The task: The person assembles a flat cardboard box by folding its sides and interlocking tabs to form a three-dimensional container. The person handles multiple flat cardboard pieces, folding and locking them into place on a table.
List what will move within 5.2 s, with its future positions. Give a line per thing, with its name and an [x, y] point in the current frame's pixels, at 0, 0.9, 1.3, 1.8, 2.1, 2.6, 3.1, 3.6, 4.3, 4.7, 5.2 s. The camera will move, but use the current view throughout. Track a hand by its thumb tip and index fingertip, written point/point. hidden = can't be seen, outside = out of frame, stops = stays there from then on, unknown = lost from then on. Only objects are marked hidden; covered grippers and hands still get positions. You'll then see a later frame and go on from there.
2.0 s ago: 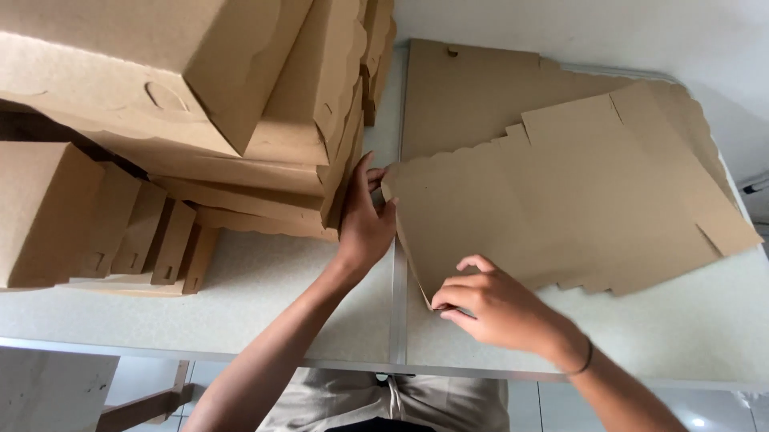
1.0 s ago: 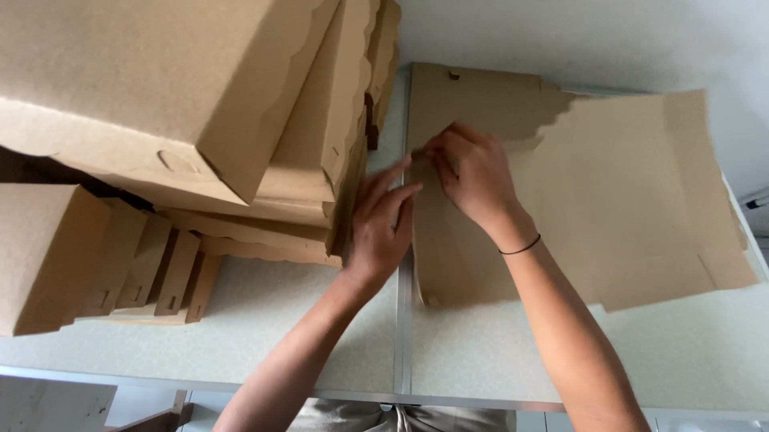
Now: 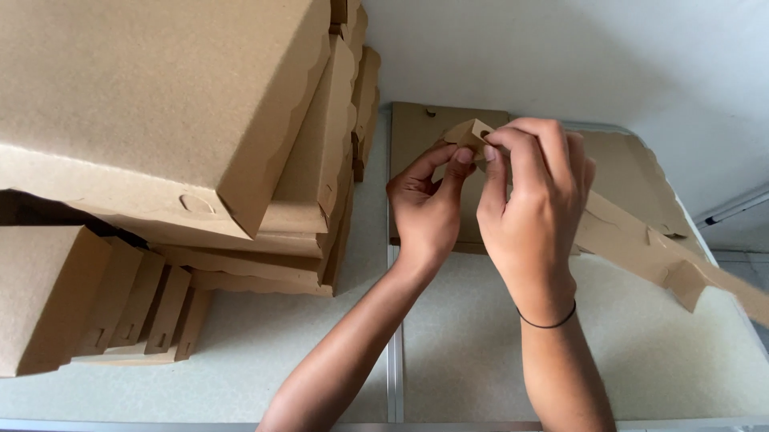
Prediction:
brown cardboard box with scalloped lid: [607, 230] [609, 223] [616, 223] [631, 221] [628, 214] [628, 214] [629, 211] [630, 211] [633, 223] [623, 219] [636, 198]
left hand: [467, 153]/[475, 147] [466, 165]/[474, 158] [465, 164]/[475, 162] [471, 166]/[481, 163] [464, 164]/[476, 165] [463, 163]/[475, 160] [470, 166]/[480, 163] [470, 168]/[475, 161] [460, 167]/[466, 165] [458, 165]/[467, 159] [463, 164]/[476, 155]
right hand: [503, 150]/[489, 145] [491, 157]/[482, 153] [490, 160]/[482, 155] [499, 153]/[490, 153] [487, 153]/[479, 154] [491, 147]/[483, 150] [495, 152]/[488, 153] [496, 147]/[488, 151] [492, 168]/[473, 167] [490, 148]/[454, 146] [465, 142]/[467, 127]

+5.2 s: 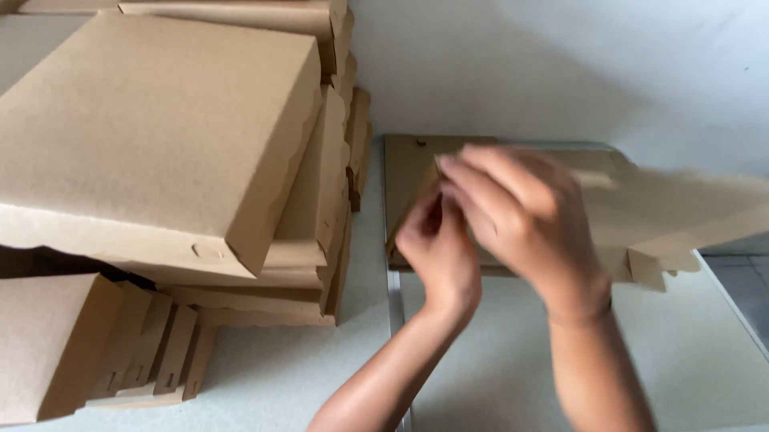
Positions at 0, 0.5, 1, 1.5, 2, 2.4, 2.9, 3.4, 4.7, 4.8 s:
brown cardboard box with scalloped lid: [607, 216] [537, 187] [516, 184] [512, 184] [509, 192] [492, 205] [505, 207] [525, 236] [561, 247] [567, 246]
left hand: [449, 192]/[461, 183] [413, 165]/[409, 156] [400, 158]/[399, 149] [394, 150]/[394, 142] [448, 151]/[437, 110] [466, 268]/[467, 244] [479, 258]/[480, 253] [477, 279]/[481, 282] [553, 307]/[557, 324] [573, 315]/[581, 330]
right hand: [447, 174]/[446, 161] [399, 158]/[391, 148] [403, 147]/[402, 152] [404, 148]/[401, 153] [396, 162]/[385, 146] [490, 229]/[492, 204] [551, 254]/[546, 255] [566, 266]/[565, 270] [561, 326]/[565, 339] [571, 325]/[581, 335]

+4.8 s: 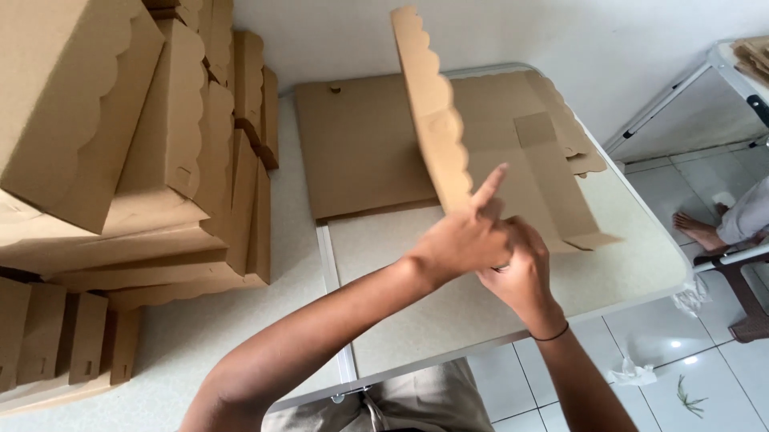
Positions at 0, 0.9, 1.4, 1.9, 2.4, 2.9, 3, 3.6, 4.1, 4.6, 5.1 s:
brown cardboard box with scalloped lid: [471, 162] [479, 153] [502, 194] [499, 243] [480, 255] [452, 249] [454, 248] [448, 249] [450, 206] [433, 192] [439, 185]
left hand: [483, 227]/[490, 239] [415, 188]/[394, 121] [410, 202]/[406, 189] [396, 208]/[429, 229] [426, 260]/[430, 274] [381, 246]/[439, 259] [371, 257]/[432, 205] [422, 233]/[427, 241] [445, 239]/[445, 217] [470, 232]/[469, 246] [480, 234]/[488, 261]
right hand: [485, 237]/[494, 244] [562, 238]/[570, 193] [549, 220]/[559, 220] [582, 222]/[565, 215] [586, 260]/[540, 226] [484, 269]/[539, 252] [486, 267]/[538, 259] [577, 317]/[507, 260] [530, 253]/[541, 265] [533, 246]/[536, 258] [553, 254]/[539, 271]

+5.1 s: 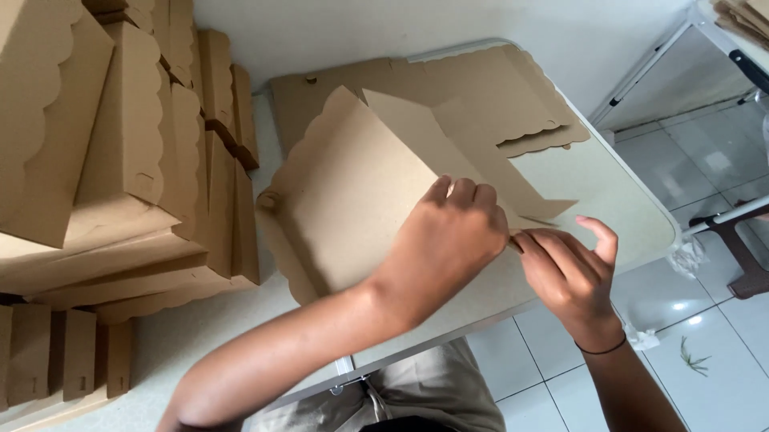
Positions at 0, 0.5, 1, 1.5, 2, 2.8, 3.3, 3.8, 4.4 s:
brown cardboard box with scalloped lid: [415, 168] [419, 201] [422, 194] [412, 195] [412, 194] [410, 194] [410, 192] [400, 200] [394, 204]
left hand: [458, 214]/[469, 240] [458, 243]/[453, 261] [468, 233]/[472, 234] [454, 235]/[460, 234] [451, 237]/[455, 236] [444, 232]/[449, 242] [448, 237]/[460, 224] [446, 244]/[451, 235] [427, 252]/[453, 251]
right hand: [534, 227]/[522, 246] [489, 252]/[485, 265] [483, 239]/[479, 250] [470, 238]/[465, 247] [462, 242]/[461, 252] [461, 237]/[460, 250] [459, 247]/[459, 256] [452, 263]/[457, 273] [447, 273]/[452, 279]

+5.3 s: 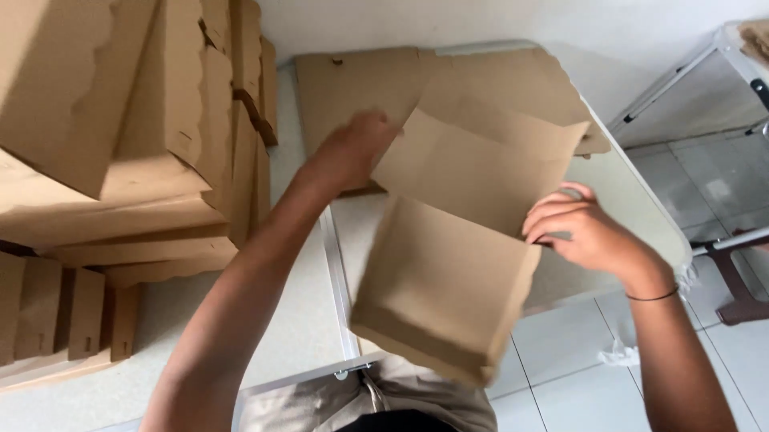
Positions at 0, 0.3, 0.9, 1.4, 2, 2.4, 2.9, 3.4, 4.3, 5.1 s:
brown cardboard box with scalloped lid: [463, 216] [485, 194] [490, 158] [501, 166] [503, 163] [483, 142] [441, 114] [410, 99] [391, 88] [379, 86]
left hand: [387, 160]/[383, 152] [401, 188]/[389, 184] [468, 193]/[470, 202] [495, 227]/[492, 218] [489, 222]/[494, 218] [494, 197]/[489, 205] [446, 140]/[451, 146] [420, 128]/[426, 124] [422, 138]/[421, 130] [414, 140]/[424, 131]
right hand: [541, 243]/[536, 249] [570, 175]/[558, 183] [504, 225]/[507, 194] [518, 191]/[516, 191] [500, 212]/[512, 250] [505, 214]/[514, 222] [462, 185]/[469, 180] [458, 174]/[456, 173] [421, 147]/[423, 152] [434, 149]/[434, 167]

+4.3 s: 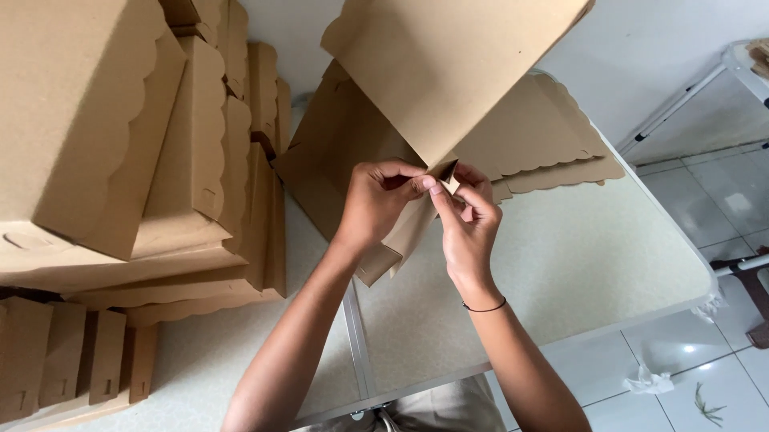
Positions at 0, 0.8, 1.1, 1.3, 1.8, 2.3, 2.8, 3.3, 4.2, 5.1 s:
brown cardboard box with scalloped lid: [402, 132] [390, 130] [389, 130] [390, 131] [390, 135] [391, 135] [388, 133] [386, 134] [448, 195] [458, 221]
left hand: [435, 179]/[433, 171] [427, 181]/[436, 172] [429, 180]/[436, 170] [429, 179]/[436, 171] [433, 183]/[438, 174] [431, 182]/[437, 166] [428, 179]/[433, 167] [427, 181]/[436, 168] [454, 238]/[455, 252] [465, 284]/[459, 291]
right hand: [433, 187]/[436, 192] [446, 187]/[446, 205] [448, 187]/[448, 202] [447, 187]/[448, 205] [446, 178]/[445, 203] [445, 183]/[450, 206] [438, 181]/[430, 177] [450, 182]/[449, 188] [492, 236]/[487, 235] [481, 305]/[486, 288]

